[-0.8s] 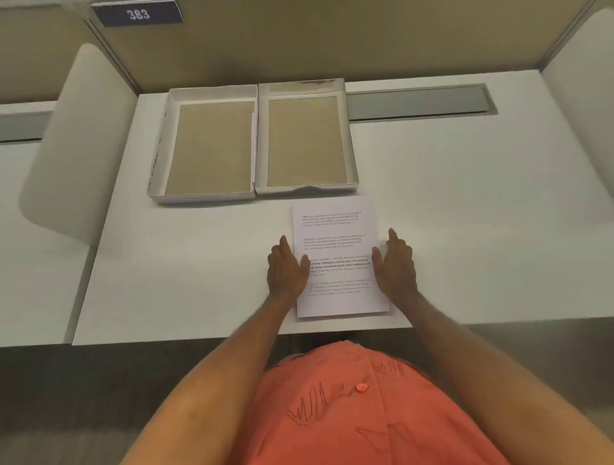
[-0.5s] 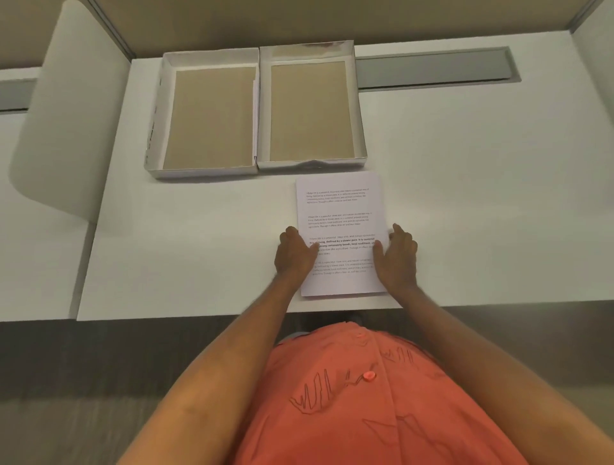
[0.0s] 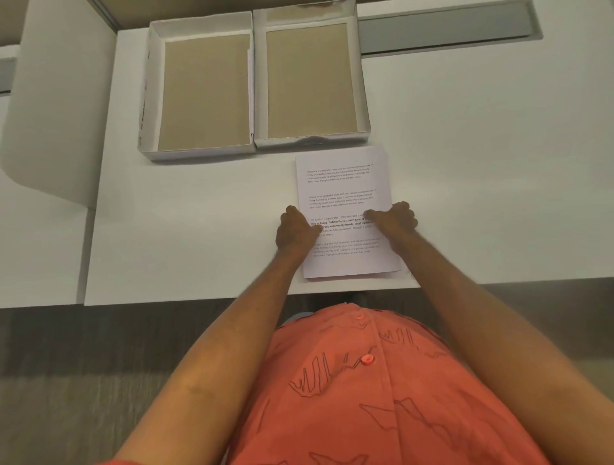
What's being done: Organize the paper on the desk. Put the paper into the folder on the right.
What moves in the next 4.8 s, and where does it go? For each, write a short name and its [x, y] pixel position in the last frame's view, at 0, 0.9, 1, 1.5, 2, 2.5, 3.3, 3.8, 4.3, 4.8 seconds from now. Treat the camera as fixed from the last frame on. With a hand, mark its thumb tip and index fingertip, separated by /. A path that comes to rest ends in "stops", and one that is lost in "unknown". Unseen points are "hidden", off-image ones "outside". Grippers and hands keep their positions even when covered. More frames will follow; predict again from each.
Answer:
stack of printed white paper: [346, 212] [345, 209] [345, 209] [333, 191] [353, 155] [359, 172] [312, 44] [296, 54] [298, 69] [298, 74]
left hand: [320, 227]/[296, 218] [320, 227]/[296, 217] [320, 227]/[296, 217] [319, 216]/[297, 211] [310, 171]/[308, 153] [314, 198]/[315, 178] [279, 113]/[278, 93] [275, 99]/[275, 95] [279, 114]/[267, 84] [277, 113]/[271, 86]
right hand: [366, 213]/[393, 211] [370, 211]/[387, 208] [371, 212]/[386, 207] [360, 194]/[359, 176] [399, 180]/[412, 146] [393, 203]/[400, 171] [361, 110]/[362, 90] [338, 93]/[339, 82] [336, 107]/[343, 84] [325, 106]/[332, 84]

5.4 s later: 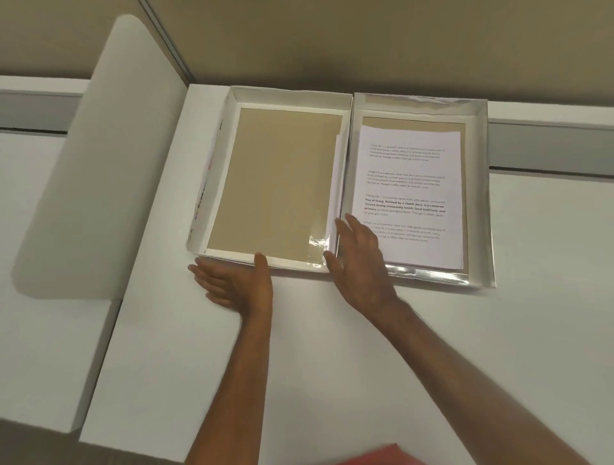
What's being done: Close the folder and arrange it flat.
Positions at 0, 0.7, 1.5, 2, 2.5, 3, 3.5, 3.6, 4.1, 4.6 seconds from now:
cardboard box folder with hinged floral lid: [343, 187] [359, 172] [424, 190] [425, 190] [430, 188] [432, 188] [438, 195] [437, 195] [437, 196] [441, 201]
left hand: [257, 258]/[199, 263] [288, 251]/[241, 232] [404, 298]/[415, 254] [386, 278]/[340, 234] [382, 275]/[343, 228] [383, 276]/[346, 227] [381, 277]/[347, 227] [380, 277]/[348, 227] [378, 276]/[346, 229] [388, 255]/[356, 212]
right hand: [331, 254]/[340, 223] [345, 258]/[351, 229] [532, 258]/[510, 251] [517, 254]/[514, 246] [524, 254]/[506, 246] [517, 256]/[507, 243] [509, 267]/[500, 256] [505, 270]/[491, 263] [505, 270]/[492, 283] [488, 261]/[518, 247]

